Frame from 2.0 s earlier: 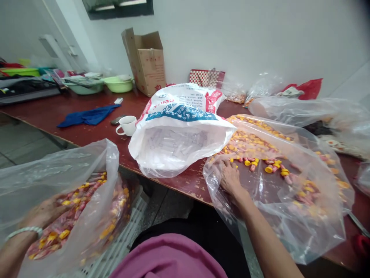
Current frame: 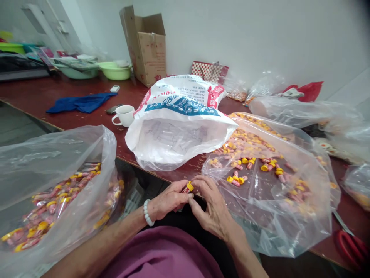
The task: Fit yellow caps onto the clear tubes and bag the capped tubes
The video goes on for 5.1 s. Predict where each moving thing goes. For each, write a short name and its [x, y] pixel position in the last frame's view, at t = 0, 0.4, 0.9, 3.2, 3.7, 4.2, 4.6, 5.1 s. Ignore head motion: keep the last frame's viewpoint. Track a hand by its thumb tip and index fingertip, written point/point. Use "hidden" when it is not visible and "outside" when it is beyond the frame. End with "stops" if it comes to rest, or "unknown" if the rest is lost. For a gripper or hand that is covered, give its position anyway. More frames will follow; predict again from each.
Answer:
yellow cap with pink insert: [190, 186] [164, 143] [163, 142] [37, 166] hidden hidden hidden hidden
yellow cap with pink insert: [232, 181] [232, 181] [232, 181] [49, 164] hidden hidden hidden hidden
yellow cap with pink insert: hidden hidden hidden hidden [235, 174] [252, 177] [219, 173] [211, 174]
clear plastic tube: hidden hidden hidden hidden hidden hidden [185, 160] [195, 184]
left hand: [195, 198]/[194, 195] [165, 146]/[168, 146] [166, 148]/[168, 142] [65, 168]/[60, 161] [67, 158]/[68, 150] [176, 143]/[180, 146] [190, 163]/[187, 157] [197, 184]/[198, 180]
right hand: [192, 200]/[188, 190] [237, 175]/[236, 171] [237, 177]/[231, 176] unknown

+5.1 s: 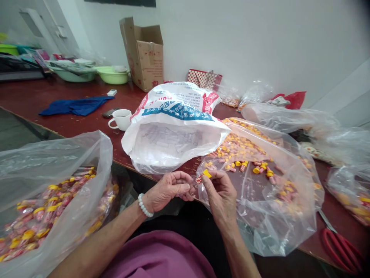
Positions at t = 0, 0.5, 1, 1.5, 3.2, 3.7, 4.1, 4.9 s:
yellow cap with pink insert: [205, 175] [184, 181] [162, 147] [167, 140] [150, 173] hidden hidden hidden
clear plastic tube: [190, 185] [179, 185] [160, 152] hidden [151, 186] hidden hidden hidden
left hand: [192, 185]/[193, 182] [191, 169]/[190, 180] [169, 142]/[168, 143] [169, 145]/[170, 142] [165, 177]/[166, 163] unknown
right hand: [203, 179]/[204, 176] [179, 197]/[185, 176] [235, 176]/[234, 174] [230, 174]/[227, 171] [203, 178]/[212, 157] [229, 168]/[231, 163] [225, 169]/[225, 168] unknown

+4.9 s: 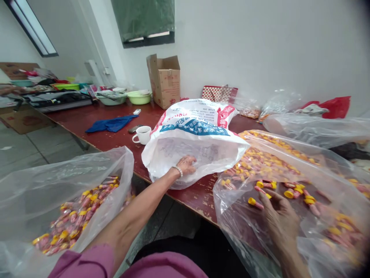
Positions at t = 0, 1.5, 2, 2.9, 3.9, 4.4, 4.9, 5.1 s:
yellow cap with pink insert: hidden [167, 162] [198, 157] [187, 173] [160, 176] hidden hidden hidden
yellow cap with pink insert: [254, 202] [254, 202] [243, 198] [221, 188] [178, 173] hidden hidden hidden
left hand: [192, 168]/[196, 161] [170, 157]/[171, 160] [197, 160]/[199, 159] [199, 180]/[197, 174] [175, 181]/[174, 168] unknown

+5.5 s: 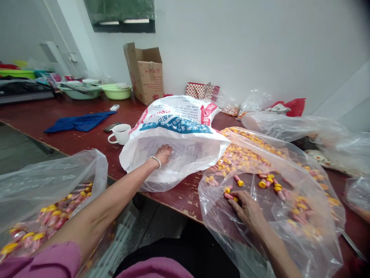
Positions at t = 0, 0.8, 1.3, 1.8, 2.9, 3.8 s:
yellow cap with pink insert: [229, 195] [199, 195] [189, 199] [183, 199] [187, 200] [192, 210]
clear plastic tube: hidden [182, 196] [181, 202] [184, 214] [186, 209] [191, 219]
yellow cap with pink insert: hidden hidden hidden hidden [227, 192] [209, 211]
left hand: [165, 158]/[172, 153] [185, 203]/[191, 194] [193, 215]/[196, 206] [196, 215]/[199, 199] [204, 215]/[203, 201] [211, 231]/[210, 226]
right hand: [229, 197]/[229, 196] [198, 196]/[194, 189] [191, 211]/[189, 201] [207, 198]/[210, 191] [228, 194]/[225, 187] [213, 219]/[212, 211]

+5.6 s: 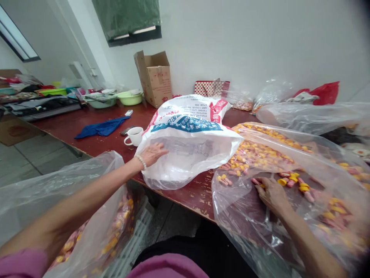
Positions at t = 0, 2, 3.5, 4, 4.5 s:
yellow cap with pink insert: [258, 183] [190, 184] [196, 201] [200, 204] [198, 208]
clear plastic tube: hidden [190, 204] [196, 215] [199, 215] [198, 221]
yellow cap with pink insert: hidden hidden [284, 180] [256, 187] [213, 210]
right hand: [256, 183]/[254, 181] [198, 201]/[197, 191] [283, 170]/[286, 169] [256, 185]/[258, 183] [213, 230]/[216, 207]

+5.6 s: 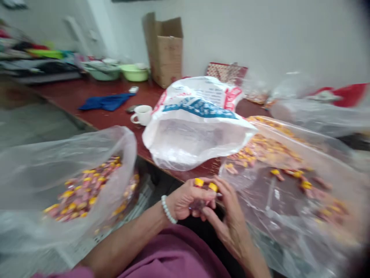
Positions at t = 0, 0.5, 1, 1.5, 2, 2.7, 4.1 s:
yellow cap with pink insert: [199, 183] [84, 166] hidden hidden hidden hidden hidden
yellow cap with pink insert: [213, 188] [93, 164] hidden hidden hidden hidden hidden
yellow cap with pink insert: hidden hidden hidden [268, 181] [234, 166] [179, 147] [213, 174]
left hand: [216, 196]/[218, 190] [101, 167]/[96, 163] [105, 145]/[104, 141] [192, 139]/[196, 139] [214, 173]/[215, 166] [185, 142]/[184, 147] [224, 187]/[223, 179]

